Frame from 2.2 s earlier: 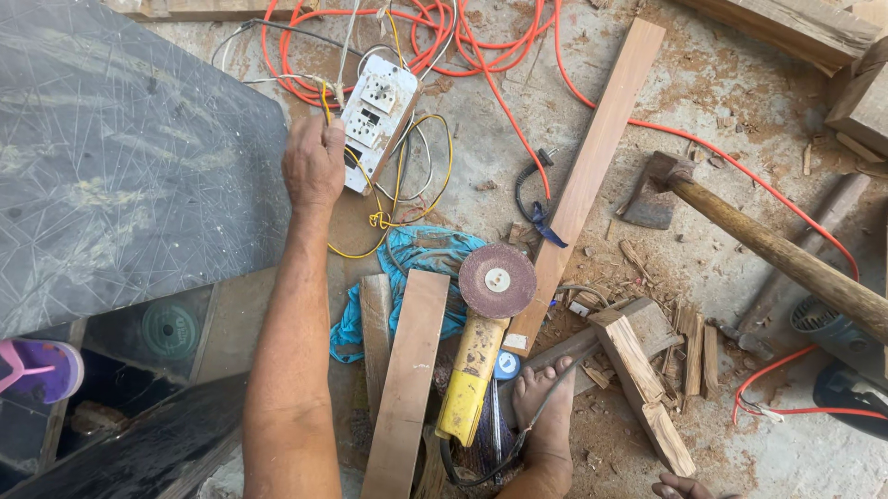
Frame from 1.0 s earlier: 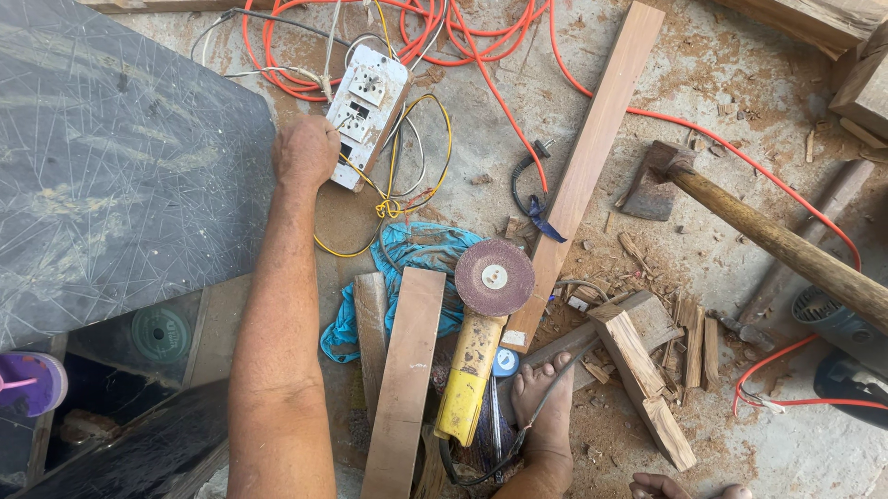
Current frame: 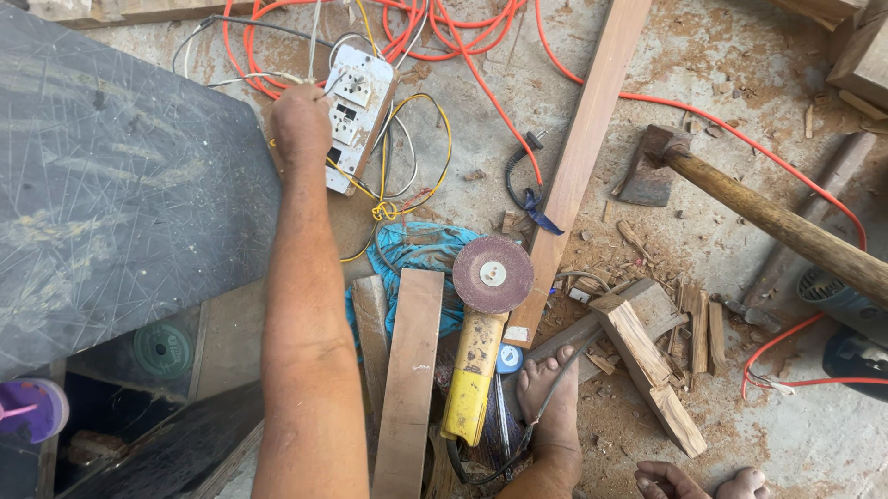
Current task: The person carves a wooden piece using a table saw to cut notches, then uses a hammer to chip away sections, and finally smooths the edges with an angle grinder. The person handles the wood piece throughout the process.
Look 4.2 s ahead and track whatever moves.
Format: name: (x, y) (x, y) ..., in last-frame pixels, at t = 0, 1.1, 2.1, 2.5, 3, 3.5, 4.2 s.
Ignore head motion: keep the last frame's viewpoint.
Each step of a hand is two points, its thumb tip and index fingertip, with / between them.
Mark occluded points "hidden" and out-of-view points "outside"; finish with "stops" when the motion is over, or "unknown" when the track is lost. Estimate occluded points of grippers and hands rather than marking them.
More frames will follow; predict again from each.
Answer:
yellow angle grinder: (477, 344) (477, 344) (477, 344) (477, 344) (514, 334) (499, 344) (607, 357)
thin yellow wire: (383, 209) (399, 205) (405, 220) (488, 249) stops
left hand: (331, 102)/(325, 98) (319, 118)/(320, 116) (320, 110)/(322, 104) (332, 130)/(321, 114) (522, 368)/(493, 321) (522, 402)/(502, 334) (627, 463)/(599, 359)
right hand: (744, 458)/(645, 471) (746, 468)/(641, 479) (728, 459)/(635, 474) (627, 476)/(626, 467) outside/(654, 490) (591, 419)/(584, 387) (598, 415)/(603, 339)

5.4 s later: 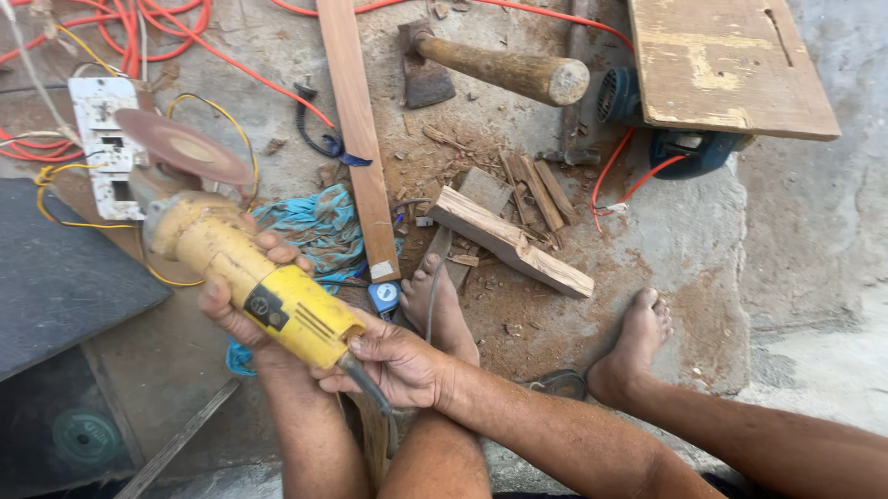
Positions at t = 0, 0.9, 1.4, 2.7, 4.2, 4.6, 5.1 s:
yellow angle grinder: (229, 254) outside (306, 292) (427, 234) (424, 237) (461, 248) (448, 255)
notched wooden piece: (512, 243) (514, 243) (536, 238) stops
left hand: (212, 283)/(246, 224) (428, 271)/(418, 276) (376, 308)/(348, 258) (451, 267)/(408, 215) (455, 267)/(412, 229) (481, 286)/(444, 228) (473, 293)/(432, 239)
right hand: (360, 334)/(324, 301) (533, 281)/(545, 246) (552, 275)/(563, 238) (536, 262)/(553, 234) stops

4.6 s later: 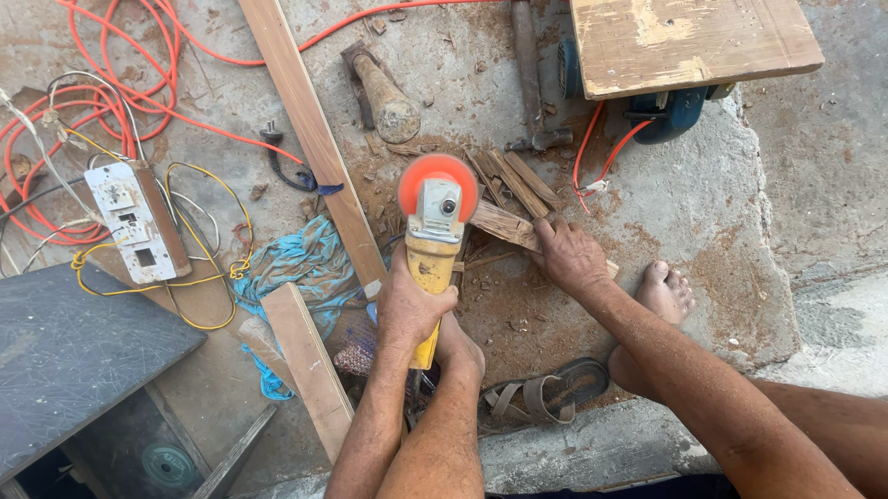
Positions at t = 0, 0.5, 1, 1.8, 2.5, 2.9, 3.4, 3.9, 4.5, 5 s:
yellow angle grinder: (431, 258) (424, 266) (421, 270) (426, 269) (444, 276) (431, 263) (454, 279) (431, 269) (458, 286) (446, 277)
left hand: (453, 292)/(411, 242) (449, 300)/(406, 254) (448, 301)/(406, 249) (454, 300)/(412, 255) (463, 310)/(423, 256) (455, 297)/(410, 247) (470, 316)/(429, 255) (456, 299)/(412, 252) (472, 323)/(439, 265) (469, 316)/(429, 267)

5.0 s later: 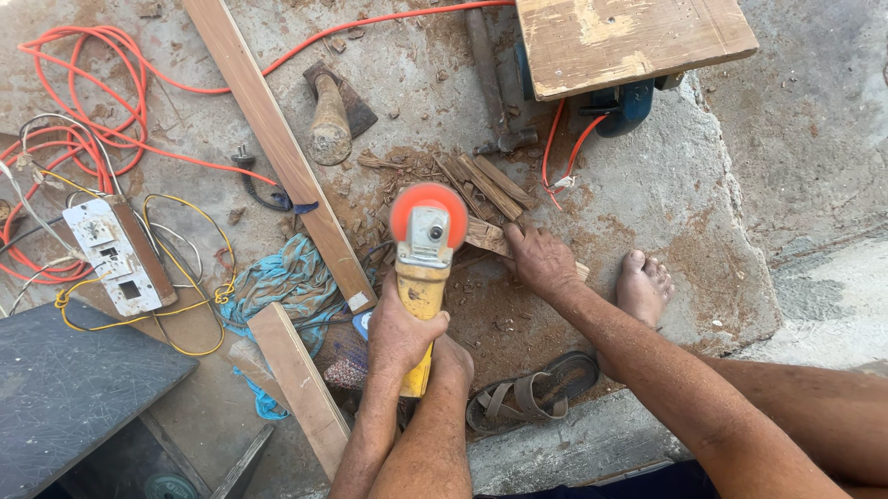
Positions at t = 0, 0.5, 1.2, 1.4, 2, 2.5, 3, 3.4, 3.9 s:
yellow angle grinder: (422, 284) (405, 277) (379, 275) (419, 294) (421, 307) (378, 289) (393, 298) (437, 317) (323, 322)
left hand: (446, 320)/(405, 276) (432, 307)/(387, 260) (406, 305)/(366, 267) (439, 333)/(404, 284) (433, 347)/(394, 285) (400, 322)/(364, 290) (415, 330)/(378, 288) (446, 364)/(419, 298) (361, 347)/(326, 314)
right hand: (504, 262)/(514, 233) (503, 262)/(513, 231) (500, 261)/(512, 236) (504, 262)/(514, 235) (503, 264)/(513, 235) (506, 263)/(514, 233) (503, 263)/(513, 233) (503, 263)/(513, 233) (545, 268)/(544, 225)

